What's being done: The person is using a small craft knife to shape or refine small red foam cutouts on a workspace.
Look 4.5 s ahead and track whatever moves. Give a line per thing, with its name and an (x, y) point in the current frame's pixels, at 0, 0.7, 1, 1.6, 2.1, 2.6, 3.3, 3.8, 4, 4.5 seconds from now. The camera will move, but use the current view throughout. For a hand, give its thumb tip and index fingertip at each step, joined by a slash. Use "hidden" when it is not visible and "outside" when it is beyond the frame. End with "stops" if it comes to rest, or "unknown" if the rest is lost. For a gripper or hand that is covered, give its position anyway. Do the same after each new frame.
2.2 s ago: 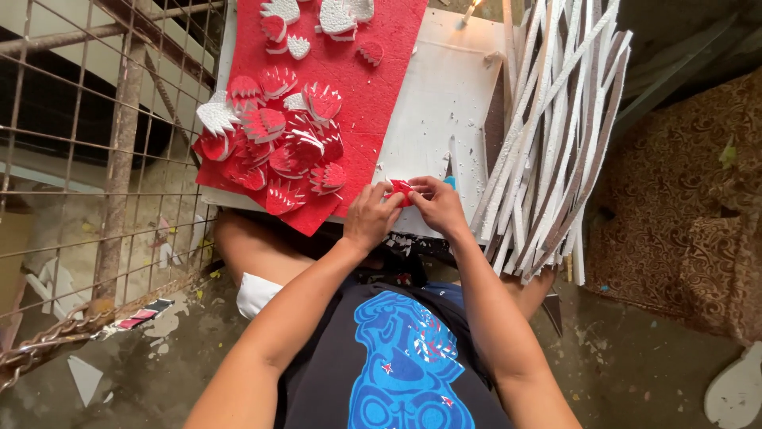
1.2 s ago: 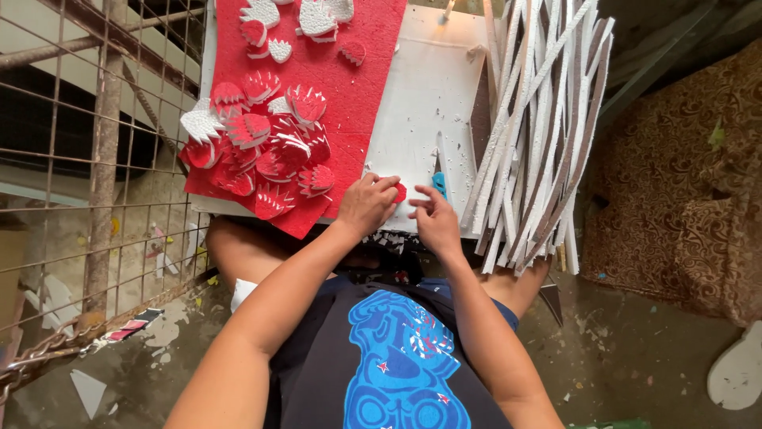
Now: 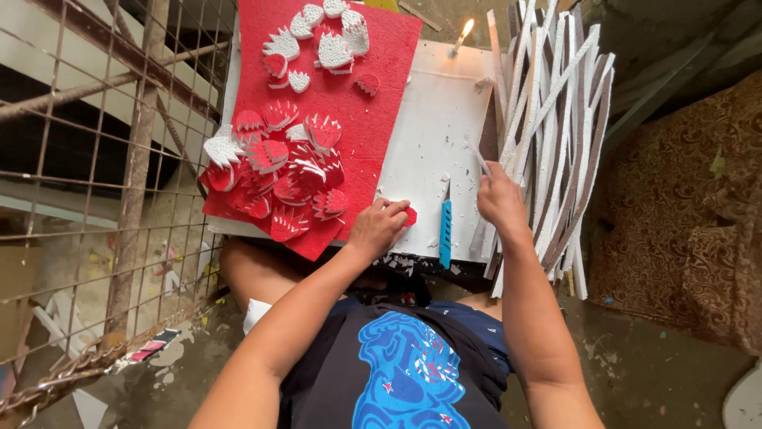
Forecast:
translucent glue stick: (481, 161) (475, 48) (478, 46) (479, 51) (452, 248) (435, 252) (432, 253) (433, 252) (435, 256) (454, 248)
right hand: (485, 179)/(482, 168) (480, 70)/(477, 71) (480, 70)/(482, 66) (483, 68)/(476, 70) (447, 250)/(439, 244) (432, 267)/(421, 260) (424, 260)/(416, 253) (425, 264)/(418, 256) (428, 271)/(421, 265) (446, 265)/(437, 260)

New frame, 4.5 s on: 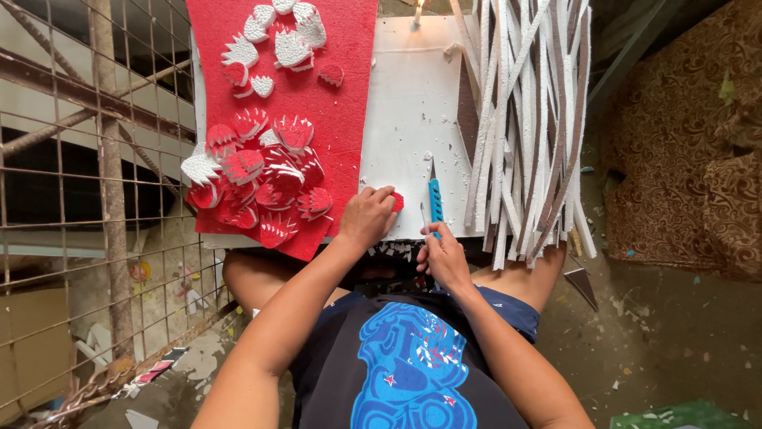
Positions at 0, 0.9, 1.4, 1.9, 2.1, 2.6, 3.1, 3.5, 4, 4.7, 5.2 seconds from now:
layered red and white foam cutout: (394, 203) (392, 196) (371, 181) (386, 194) stops
translucent glue stick: (424, 219) (439, 146) (436, 164) (436, 164) (436, 164) (436, 164) (436, 164) (432, 157) (442, 143) (417, 116) (416, 14)
left hand: (392, 212)/(388, 205) (391, 208)/(389, 206) (372, 197)/(371, 170) (390, 210)/(387, 186) (391, 211)/(387, 187) (391, 213)/(392, 189) (391, 211)/(393, 188) (391, 210)/(393, 195) (392, 207)/(391, 185) stops
right hand: (430, 239)/(421, 236) (446, 172)/(444, 150) (406, 188)/(404, 191) (401, 196)/(396, 181) (400, 197)/(396, 181) (402, 198)/(397, 188) (405, 200)/(395, 192) (433, 181)/(427, 177) (439, 178)/(443, 166) (425, 142)/(424, 128) (432, 33)/(428, 39)

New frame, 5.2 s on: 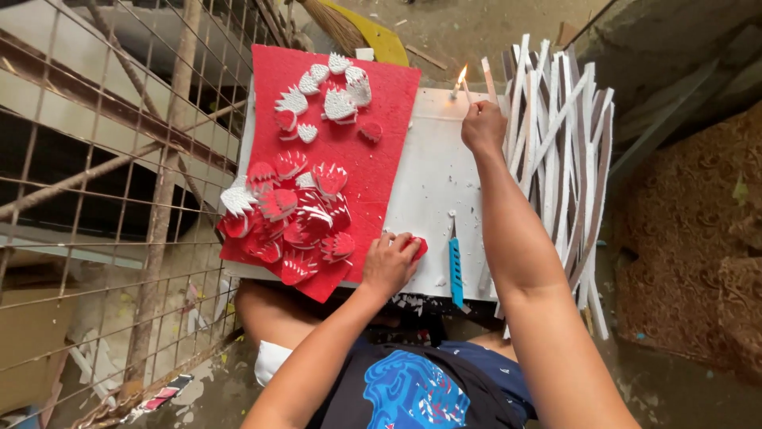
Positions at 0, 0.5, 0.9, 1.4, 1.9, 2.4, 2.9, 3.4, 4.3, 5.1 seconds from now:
translucent glue stick: (467, 93) (467, 91) (459, 155) (439, 279) (446, 281) (452, 272) (463, 239) (461, 243) (459, 250) (439, 255)
right hand: (474, 106)/(469, 110) (474, 108)/(474, 109) (471, 173)/(461, 175) (439, 295)/(434, 300) (445, 297)/(441, 301) (454, 289)/(450, 290) (462, 252)/(455, 247) (448, 242)/(441, 242) (454, 270)/(445, 256) (424, 263)/(424, 265)

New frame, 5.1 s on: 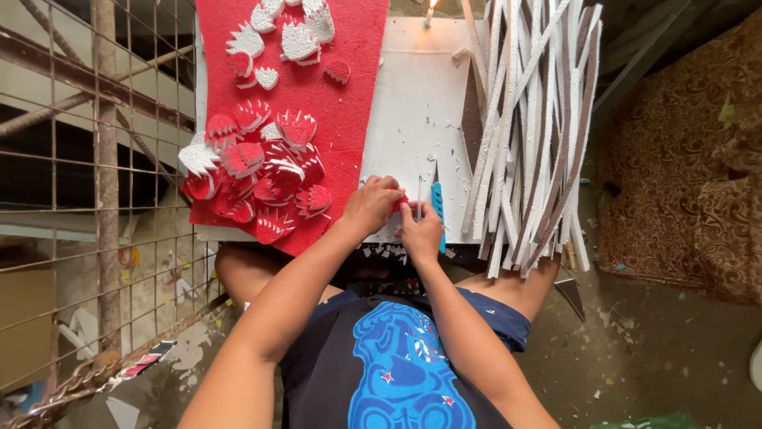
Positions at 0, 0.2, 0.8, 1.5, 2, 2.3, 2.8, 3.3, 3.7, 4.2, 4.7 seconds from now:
layered red and white foam cutout: (399, 201) (396, 197) (387, 205) (395, 200) (325, 187) (244, 148) (249, 136) stops
translucent glue stick: (419, 197) (419, 197) (427, 204) (441, 196) (420, 202) (437, 172) (440, 160) (446, 172) stops
left hand: (387, 212)/(398, 200) (394, 212)/(395, 179) (394, 223)/(388, 184) (400, 204)/(393, 184) (333, 176)/(331, 152) (275, 162)/(245, 128) (263, 146)/(237, 118) (256, 98)/(234, 75) (267, 68)/(257, 52) (320, 54)/(294, 33) (304, 48)/(292, 46)
right hand: (404, 206)/(405, 208) (403, 206)/(404, 208) (402, 209)/(407, 202) (412, 201)/(421, 191) (405, 215)/(409, 195) (444, 192)/(444, 169) (436, 208)/(435, 181) (390, 212)/(393, 213) (383, 204)/(387, 220) stops

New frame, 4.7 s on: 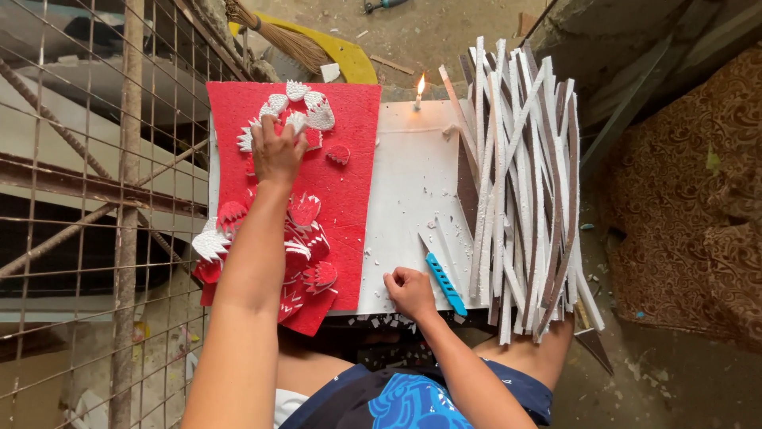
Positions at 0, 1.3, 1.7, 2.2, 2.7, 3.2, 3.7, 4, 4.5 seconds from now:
larger spiky red and white foam cutout: (295, 124) (395, 272) (393, 270) stops
left hand: (301, 134)/(289, 132) (393, 284)/(390, 256) (396, 288)/(387, 251) (387, 275)/(382, 245) (386, 272)/(383, 246) (386, 272)/(390, 251) (386, 269)/(392, 254) (387, 269)/(393, 255) (391, 281)/(387, 263)
right hand: (385, 279)/(390, 293) (419, 270)/(416, 258) (418, 287)/(415, 274) (391, 280)/(404, 257) (403, 287)/(411, 258) (400, 282)/(408, 266) (402, 286)/(408, 265) (402, 285)/(407, 265) (426, 288)/(425, 267)

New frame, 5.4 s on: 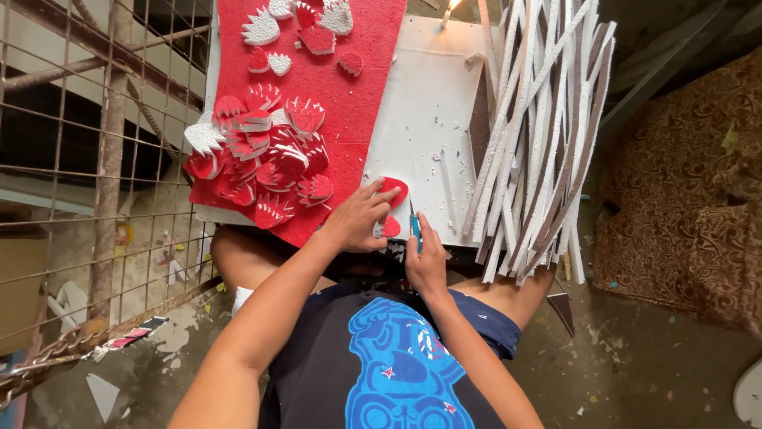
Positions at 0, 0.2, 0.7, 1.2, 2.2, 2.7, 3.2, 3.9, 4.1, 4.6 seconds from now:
blue craft knife: (416, 226) (415, 222) (413, 217) (412, 218) (432, 203) (433, 215) (437, 213) (435, 202) (438, 199) (442, 201)
larger spiky red and white foam cutout: (393, 192) (393, 195) (394, 195) (394, 196) (395, 185) (389, 182) (391, 180) (391, 180) (393, 173) (395, 167)
small spiky red foam cutout: (389, 226) (389, 226) (389, 226) (389, 226) (389, 226) (392, 227) (408, 207) (414, 208) (416, 207) (424, 203)
left hand: (382, 239)/(378, 221) (386, 242)/(379, 225) (386, 244)/(380, 224) (383, 245)/(381, 225) (377, 238)/(380, 216) (385, 239)/(384, 215) (400, 219)/(398, 203) (401, 221)/(394, 204) (390, 185)/(387, 183) (395, 229)/(391, 202)
right hand: (411, 240)/(416, 213) (412, 235)/(416, 207) (412, 230)/(415, 205) (409, 231)/(414, 206) (426, 198)/(429, 184) (427, 227)/(434, 205) (427, 213)/(437, 196) (423, 209)/(438, 189) (423, 208)/(439, 186) (432, 209)/(445, 189)

